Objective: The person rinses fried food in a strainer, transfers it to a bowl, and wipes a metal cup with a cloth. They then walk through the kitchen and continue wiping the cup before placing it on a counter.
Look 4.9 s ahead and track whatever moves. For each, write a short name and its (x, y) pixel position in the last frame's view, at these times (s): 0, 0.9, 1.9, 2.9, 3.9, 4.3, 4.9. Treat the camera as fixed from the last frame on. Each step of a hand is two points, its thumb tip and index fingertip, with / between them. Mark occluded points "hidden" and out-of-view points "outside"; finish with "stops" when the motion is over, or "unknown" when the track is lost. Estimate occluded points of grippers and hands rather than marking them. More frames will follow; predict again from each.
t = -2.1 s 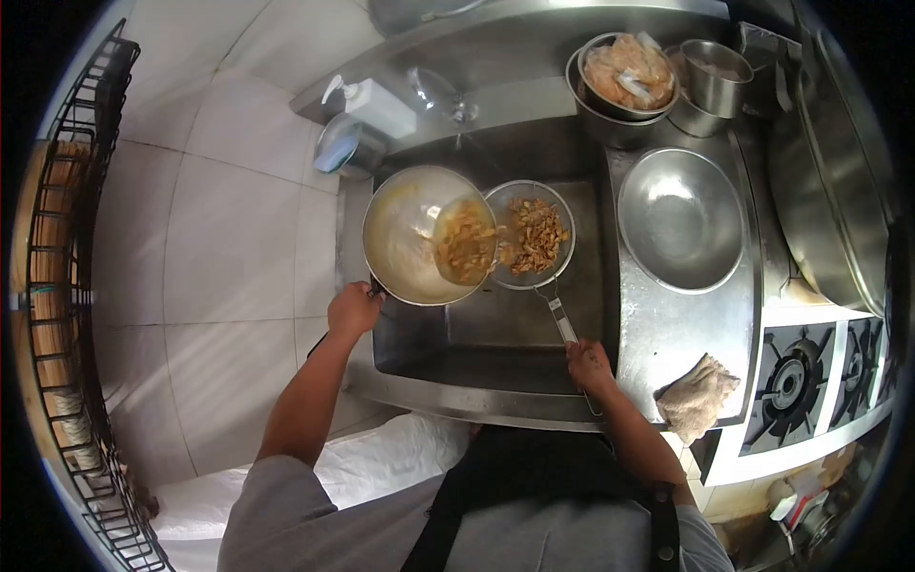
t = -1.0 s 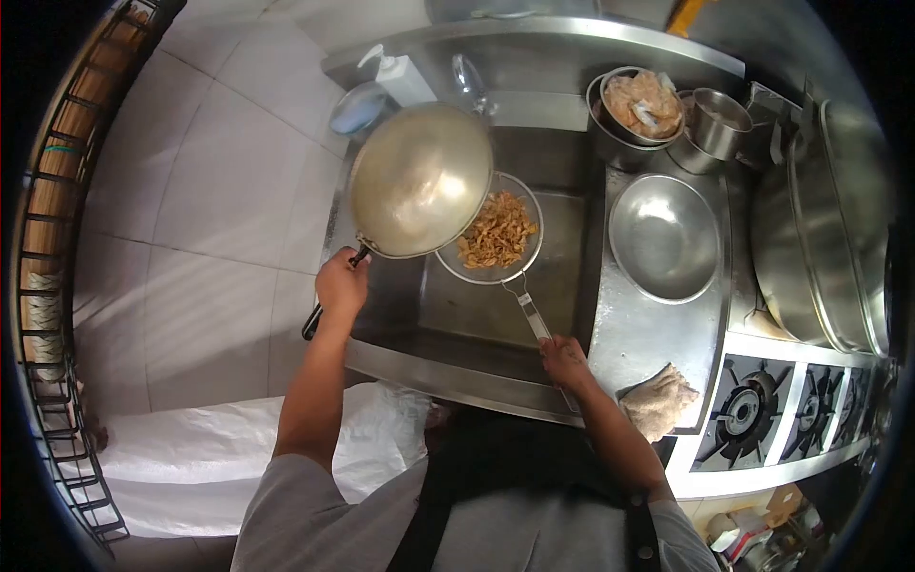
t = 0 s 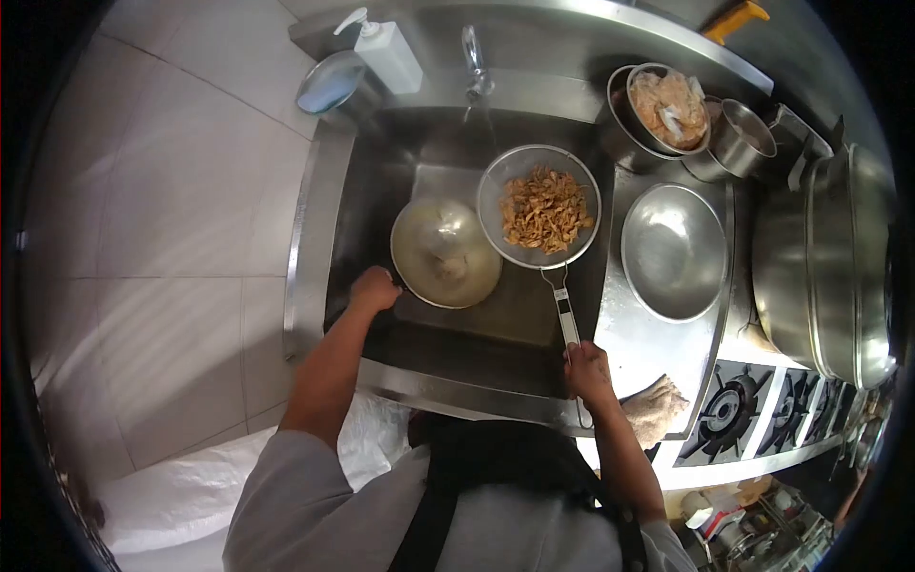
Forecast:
metal pan with black handle: (446, 252) (479, 272) stops
long-handled mesh strainer: (539, 206) (532, 237) (522, 218) (502, 206) (474, 204) (474, 200) (468, 198)
pile of golden fried food pieces: (545, 210) (536, 239) (527, 220) (505, 208) (462, 212) (464, 208) (458, 202)
left hand: (397, 284)/(385, 279) (485, 206)/(482, 215) (454, 197)/(450, 197) (479, 119)/(483, 116) (446, 300)/(450, 317) (438, 291)/(440, 308) (438, 294)/(441, 309)
right hand: (566, 350)/(567, 355) (557, 372)/(556, 388) (548, 360)/(553, 375) (551, 347)/(551, 364) (484, 229)/(473, 183) (494, 187)/(471, 162) (493, 193)/(473, 178)

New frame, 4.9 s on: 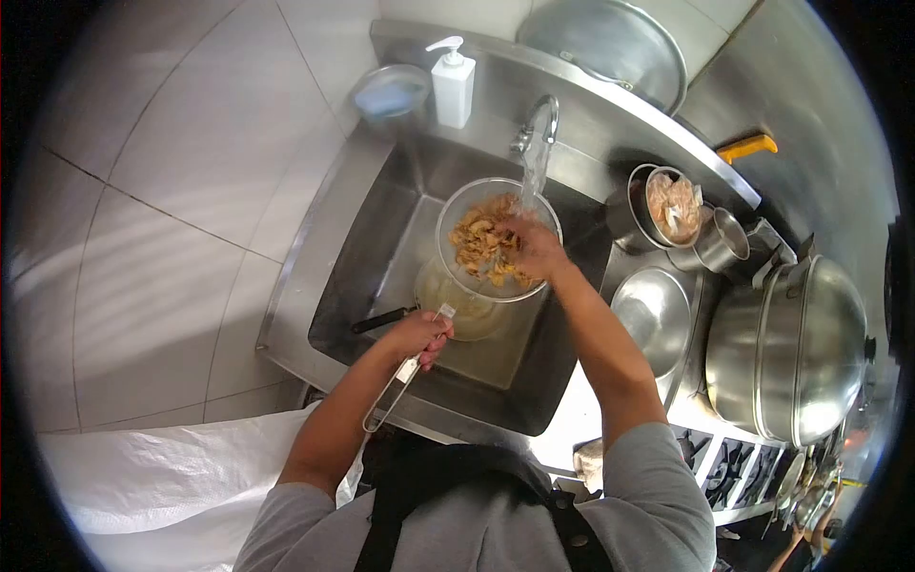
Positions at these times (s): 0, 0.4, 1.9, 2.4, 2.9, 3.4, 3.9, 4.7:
pile of golden fried food pieces: (488, 242) (501, 254) (507, 255) (504, 252) (499, 240) (498, 238) (497, 244) (499, 248)
right hand: (517, 242)/(503, 224) (505, 239)/(501, 224) (502, 238)/(497, 218) (518, 247)/(512, 227) (529, 263)/(518, 229) (518, 243)/(510, 217) (521, 253)/(510, 224) (525, 236)/(526, 225)

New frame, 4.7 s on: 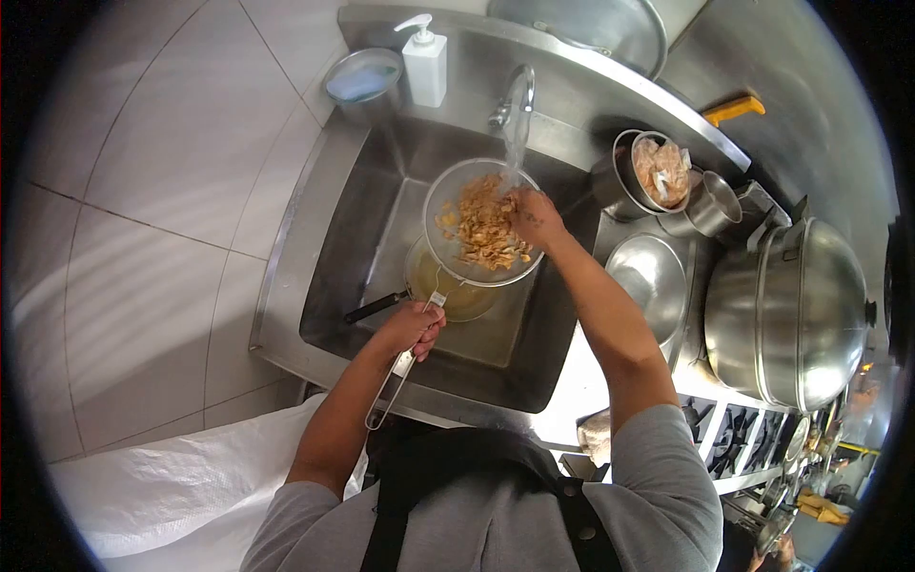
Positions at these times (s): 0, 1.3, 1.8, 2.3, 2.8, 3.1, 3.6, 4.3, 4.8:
pile of golden fried food pieces: (483, 225) (481, 231) (479, 226) (479, 223) (479, 230) (478, 241) (489, 245) (481, 231) (483, 227)
right hand: (509, 210)/(510, 199) (496, 226)/(486, 191) (514, 237)/(504, 202) (510, 223)/(501, 191) (497, 234)/(489, 194) (495, 228)/(484, 207) (467, 233)/(463, 218) (504, 231)/(495, 193) (501, 206)/(489, 189)

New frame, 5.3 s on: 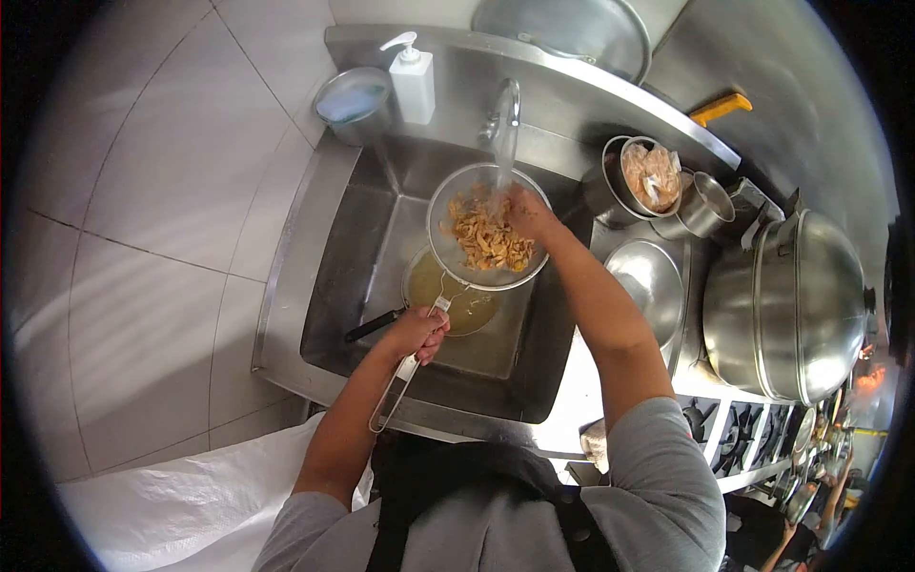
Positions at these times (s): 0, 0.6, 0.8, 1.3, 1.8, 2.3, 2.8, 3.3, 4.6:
long-handled mesh strainer: (489, 227) (491, 232) (492, 233) (480, 231) (482, 243) (487, 251) (472, 240) (462, 241) (462, 284)
pile of golden fried food pieces: (488, 233) (489, 242) (485, 240) (476, 237) (480, 248) (485, 270) (478, 249) (472, 238) (466, 290)
left hand: (447, 311)/(443, 325) (446, 315)/(444, 327) (446, 316)/(444, 329) (438, 317)/(435, 330) (437, 329)/(434, 343) (440, 338)/(439, 352) (430, 330)/(428, 344) (426, 331)/(425, 344) (421, 388)/(421, 401)
right hand: (503, 215)/(494, 193) (492, 218)/(481, 199) (497, 227)/(491, 210) (501, 240)/(481, 213) (490, 228)/(496, 202) (458, 250)/(454, 228) (483, 195)/(485, 196) (447, 273)/(439, 259) (482, 270)/(458, 252)

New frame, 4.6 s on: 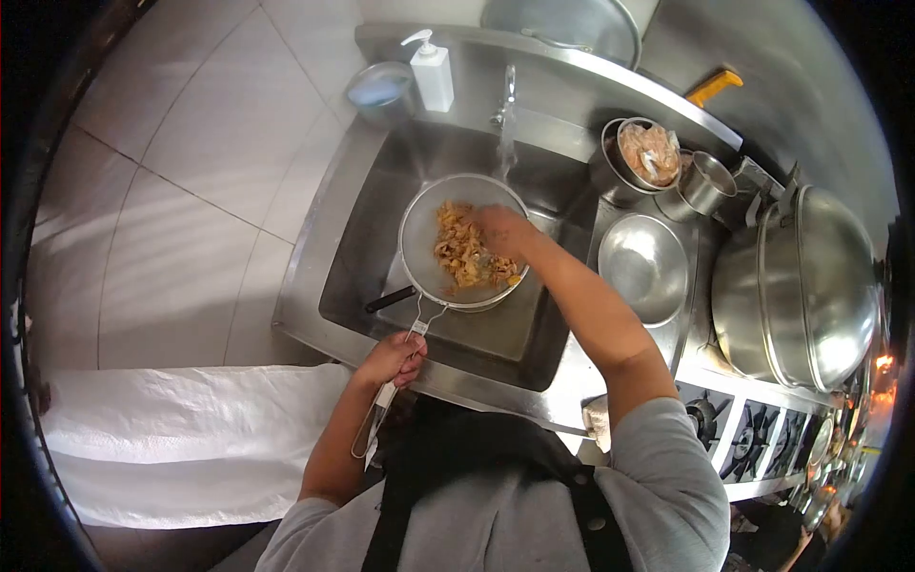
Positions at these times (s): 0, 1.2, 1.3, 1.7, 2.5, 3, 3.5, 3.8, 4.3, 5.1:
long-handled mesh strainer: (465, 240) (495, 280) (496, 282) (520, 280) (486, 277) (488, 265) (664, 224) (680, 248) (692, 231) (670, 226)
pile of golden fried food pieces: (469, 247) (482, 285) (484, 287) (501, 288) (480, 284) (478, 272) (641, 230) (636, 278) stops
left hand: (421, 335)/(421, 349) (440, 378)/(439, 390) (441, 379)/(439, 391) (453, 378)/(449, 391) (428, 370)/(426, 384) (432, 370)/(430, 385) (573, 295)/(560, 301) (585, 296)/(572, 299) (596, 296)/(583, 301) (569, 292)/(559, 298)
right hand: (486, 233)/(465, 217) (508, 296)/(488, 253) (502, 292)/(491, 246) (489, 294)/(504, 235) (545, 285)/(557, 252) (547, 298)/(566, 267) (676, 243)/(693, 211) (676, 279)/(678, 264) (672, 252)/(688, 239) (651, 283)/(657, 277)

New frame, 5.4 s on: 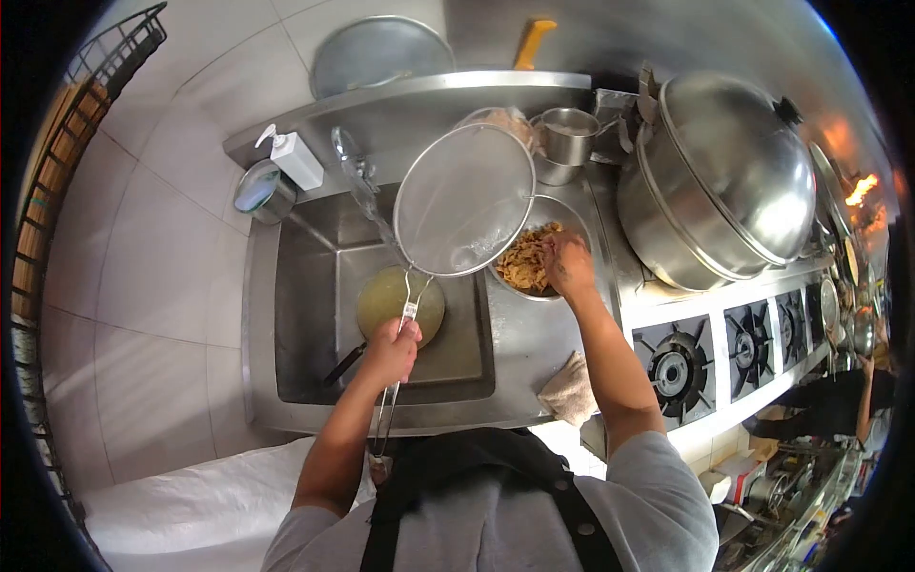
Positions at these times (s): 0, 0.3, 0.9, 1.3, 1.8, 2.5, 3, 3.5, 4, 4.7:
long-handled mesh strainer: (465, 199) (387, 262) (373, 263) (367, 271) (343, 267) (368, 279) (454, 372) (500, 391) (557, 418) (770, 391)
left hand: (413, 320)/(416, 336) (368, 361)/(372, 373) (361, 348)/(366, 360) (353, 335)/(351, 345) (343, 326)/(338, 336) (390, 310)/(382, 315) (480, 344)/(465, 332) (541, 361)/(515, 339) (707, 385)/(694, 368) (771, 502)/(771, 501)
right hand: (548, 244)/(551, 239) (450, 238)/(449, 234) (356, 187)/(350, 197) (384, 188)/(386, 187) (363, 179)/(356, 189) (453, 367)/(452, 351) (524, 414)/(530, 415) (556, 435)/(561, 428) (607, 446)/(599, 440) (735, 455)/(726, 460)

